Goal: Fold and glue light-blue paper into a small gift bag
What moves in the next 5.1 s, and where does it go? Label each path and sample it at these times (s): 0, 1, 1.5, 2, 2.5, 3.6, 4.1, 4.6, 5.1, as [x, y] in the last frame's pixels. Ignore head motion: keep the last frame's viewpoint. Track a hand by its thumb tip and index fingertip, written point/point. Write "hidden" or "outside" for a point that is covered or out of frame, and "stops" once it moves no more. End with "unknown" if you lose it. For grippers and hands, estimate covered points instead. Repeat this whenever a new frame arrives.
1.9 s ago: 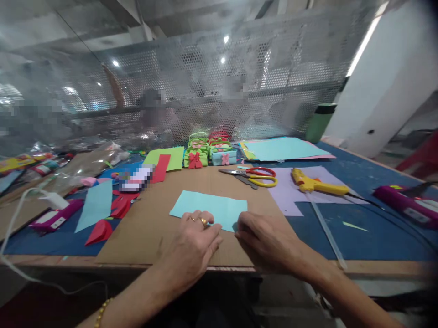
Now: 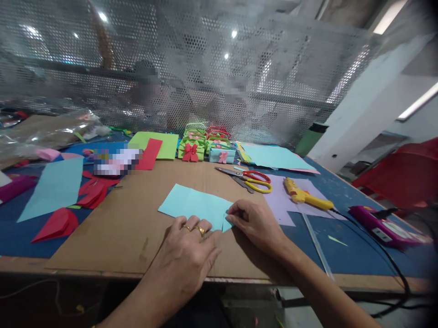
light-blue folded paper sheet: [196, 206] [197, 207] [197, 205] [201, 206] [201, 206] [203, 204] [209, 206] [208, 208] [205, 206]
left hand: [216, 245]/[223, 237] [222, 249]/[227, 234] [228, 242]/[227, 235] [230, 243]/[232, 231] [229, 242]/[231, 230] [236, 228]/[226, 224] [225, 236]/[225, 245] [218, 240]/[218, 253] [226, 235]/[222, 235]
right hand: [229, 217]/[229, 217] [231, 218]/[230, 218] [231, 218]/[231, 219] [244, 222]/[238, 227] [254, 233]/[247, 235] [247, 232]/[237, 230] [247, 237]/[236, 227] [248, 235]/[236, 226] [250, 230]/[236, 226]

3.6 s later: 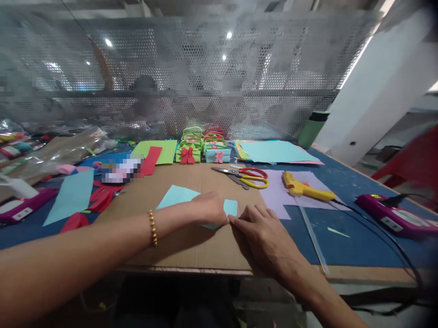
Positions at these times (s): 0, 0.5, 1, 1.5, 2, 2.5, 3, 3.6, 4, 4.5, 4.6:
left hand: [228, 223]/[219, 221] [217, 232]/[214, 239] [209, 236]/[207, 247] [216, 230]/[214, 230] [219, 241]/[215, 228] [220, 241]/[214, 228] [219, 242]/[214, 229] [219, 241]/[214, 229] [223, 238]/[221, 225] [208, 246]/[213, 232] [207, 248]/[212, 233]
right hand: [239, 227]/[230, 226] [240, 231]/[229, 223] [240, 230]/[229, 222] [242, 224]/[228, 221] [225, 220]/[232, 223] [231, 217]/[239, 221] [233, 217]/[240, 221] [238, 226]/[233, 230] [237, 224]/[234, 231] [241, 225]/[233, 228] [241, 226]/[233, 228]

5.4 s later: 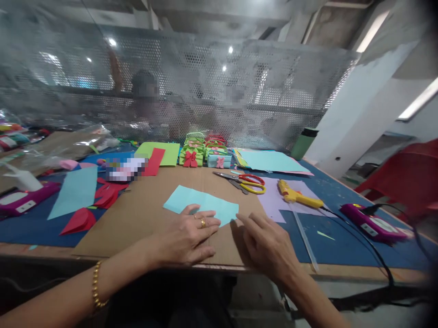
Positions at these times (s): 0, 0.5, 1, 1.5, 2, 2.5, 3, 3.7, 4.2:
light-blue folded paper sheet: [201, 204] [207, 227] [205, 228] [210, 225] [210, 224] [211, 223] [211, 223] [211, 223] [207, 224]
left hand: [217, 255]/[226, 233] [204, 264]/[208, 239] [185, 257]/[198, 254] [191, 242]/[189, 255] [193, 236]/[191, 242] [191, 236]/[191, 237] [191, 235]/[191, 240] [192, 240]/[196, 243] [194, 263]/[195, 243]
right hand: [246, 228]/[236, 223] [235, 261]/[228, 235] [230, 257]/[226, 237] [213, 264]/[203, 253] [217, 268]/[203, 250] [217, 269]/[204, 249] [216, 267]/[203, 249] [204, 265]/[200, 256] [204, 266]/[201, 257]

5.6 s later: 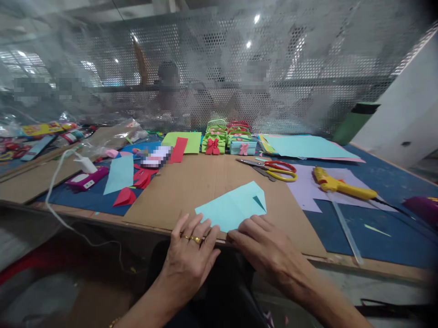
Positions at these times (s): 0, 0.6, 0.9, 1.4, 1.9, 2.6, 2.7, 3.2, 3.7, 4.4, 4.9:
light-blue folded paper sheet: [231, 209] [239, 209] [242, 207] [245, 208] [244, 207] [246, 207] [245, 206] [242, 207] [239, 208] stops
left hand: [217, 246]/[219, 228] [213, 238]/[214, 217] [222, 223]/[209, 218] [215, 223]/[207, 219] [205, 215]/[201, 212] [220, 213]/[207, 212] [224, 218]/[211, 217] [208, 197]/[204, 200] [216, 238]/[220, 228] [212, 239]/[221, 231] [211, 239]/[219, 226]
right hand: [235, 244]/[231, 244] [222, 242]/[223, 237] [223, 240]/[225, 240] [227, 236]/[225, 239] [225, 237]/[223, 237] [226, 235]/[225, 237] [226, 234]/[225, 237] [225, 236]/[225, 239] [227, 236]/[225, 239] [231, 234]/[223, 235] [225, 236]/[224, 238]

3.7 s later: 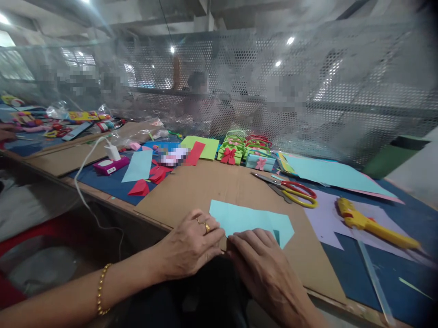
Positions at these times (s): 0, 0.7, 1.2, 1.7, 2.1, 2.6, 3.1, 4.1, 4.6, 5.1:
light-blue folded paper sheet: [250, 223] [249, 223] [249, 222] [251, 224] [251, 224] [253, 225] [248, 225] [247, 219] [251, 189] [262, 176]
left hand: [222, 249]/[227, 239] [216, 248]/[227, 242] [216, 248]/[226, 236] [224, 226]/[219, 225] [209, 202]/[207, 205] [222, 203]/[218, 206] [239, 270]/[237, 222] [228, 219]/[232, 197] [224, 191]/[225, 180] [257, 172]/[250, 165]
right hand: [233, 249]/[230, 251] [238, 249]/[228, 247] [230, 249]/[229, 250] [231, 249]/[226, 247] [232, 249]/[228, 249] [229, 254]/[226, 249] [281, 260]/[273, 235] [249, 207]/[257, 208] [253, 181]/[265, 189] [269, 167]/[274, 177]

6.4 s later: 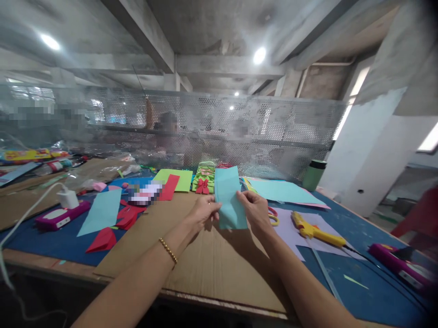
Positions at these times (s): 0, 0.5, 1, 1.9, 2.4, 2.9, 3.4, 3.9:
light-blue folded paper sheet: [230, 198] [227, 197] [230, 205] [222, 203] [220, 203] [221, 202] [218, 216] [217, 257]
left hand: [225, 204]/[221, 205] [222, 200]/[214, 203] [221, 187]/[216, 194] [200, 184]/[194, 194] [196, 186]/[188, 197] [197, 183]/[195, 191] [202, 199]/[199, 200] [209, 217]/[206, 219]
right hand: [236, 192]/[239, 202] [237, 194]/[242, 204] [227, 199]/[242, 208] [246, 190]/[253, 203] stops

